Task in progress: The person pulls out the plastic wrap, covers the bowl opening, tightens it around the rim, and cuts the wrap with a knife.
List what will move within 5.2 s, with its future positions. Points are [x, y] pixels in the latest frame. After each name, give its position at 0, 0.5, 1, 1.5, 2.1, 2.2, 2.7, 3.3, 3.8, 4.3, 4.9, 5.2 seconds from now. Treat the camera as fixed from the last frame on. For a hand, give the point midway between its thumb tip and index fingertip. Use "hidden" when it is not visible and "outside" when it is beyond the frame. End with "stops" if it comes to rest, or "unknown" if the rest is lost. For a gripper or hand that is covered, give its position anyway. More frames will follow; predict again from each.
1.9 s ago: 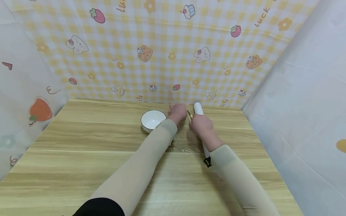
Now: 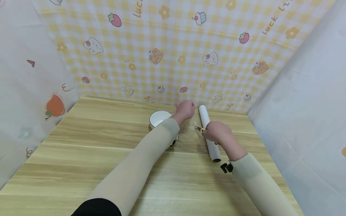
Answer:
yellow utility knife: [204, 131] [209, 142] [213, 157] [218, 164] [218, 156] [217, 154] [210, 138] [209, 123] [208, 113] [212, 108] [216, 107] [216, 107]
clear plastic wrap sheet: [188, 137] [187, 137] [187, 135] [188, 136] [186, 136] [181, 133] stops
left hand: [193, 107] [192, 107] [192, 106] [192, 105] [193, 102] [192, 101] [177, 99] [156, 115] [156, 124] stops
right hand: [206, 136] [212, 148] [217, 162] [222, 171] [218, 163] [216, 160] [207, 141] [206, 123] [206, 108] [210, 101] [213, 104] [213, 106]

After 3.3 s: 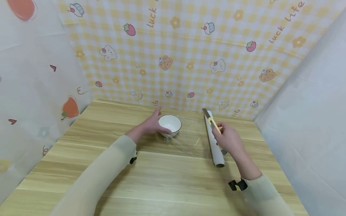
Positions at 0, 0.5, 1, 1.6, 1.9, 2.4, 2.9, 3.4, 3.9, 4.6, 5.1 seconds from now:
yellow utility knife: [216, 128] [216, 118] [219, 113] [223, 113] [223, 113] [223, 108] [226, 111] [225, 111] [225, 113] [229, 117] [233, 126]
left hand: [164, 119] [164, 128] stops
right hand: [213, 128] [214, 113] [217, 107] [220, 109] [220, 111] [221, 103] [223, 114] [223, 116] [222, 116] [228, 118] [232, 129]

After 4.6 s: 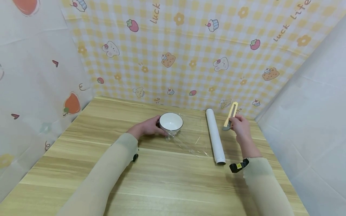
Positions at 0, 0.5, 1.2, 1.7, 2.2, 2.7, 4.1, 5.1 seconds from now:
yellow utility knife: [231, 116] [234, 125] [235, 134] stops
clear plastic wrap sheet: [190, 134] [190, 134] [190, 134] [190, 134] [190, 134] [185, 137] [182, 137] [177, 131]
right hand: [230, 117] [234, 127] [236, 136] [236, 138] [205, 112] [181, 117] [172, 130] [183, 129]

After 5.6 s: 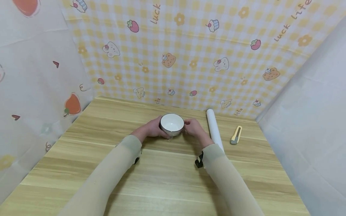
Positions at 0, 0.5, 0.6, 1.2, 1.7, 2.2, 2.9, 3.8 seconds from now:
right hand: [180, 125] [179, 122] [178, 123] [177, 129] [175, 133] [177, 133] [178, 135] unknown

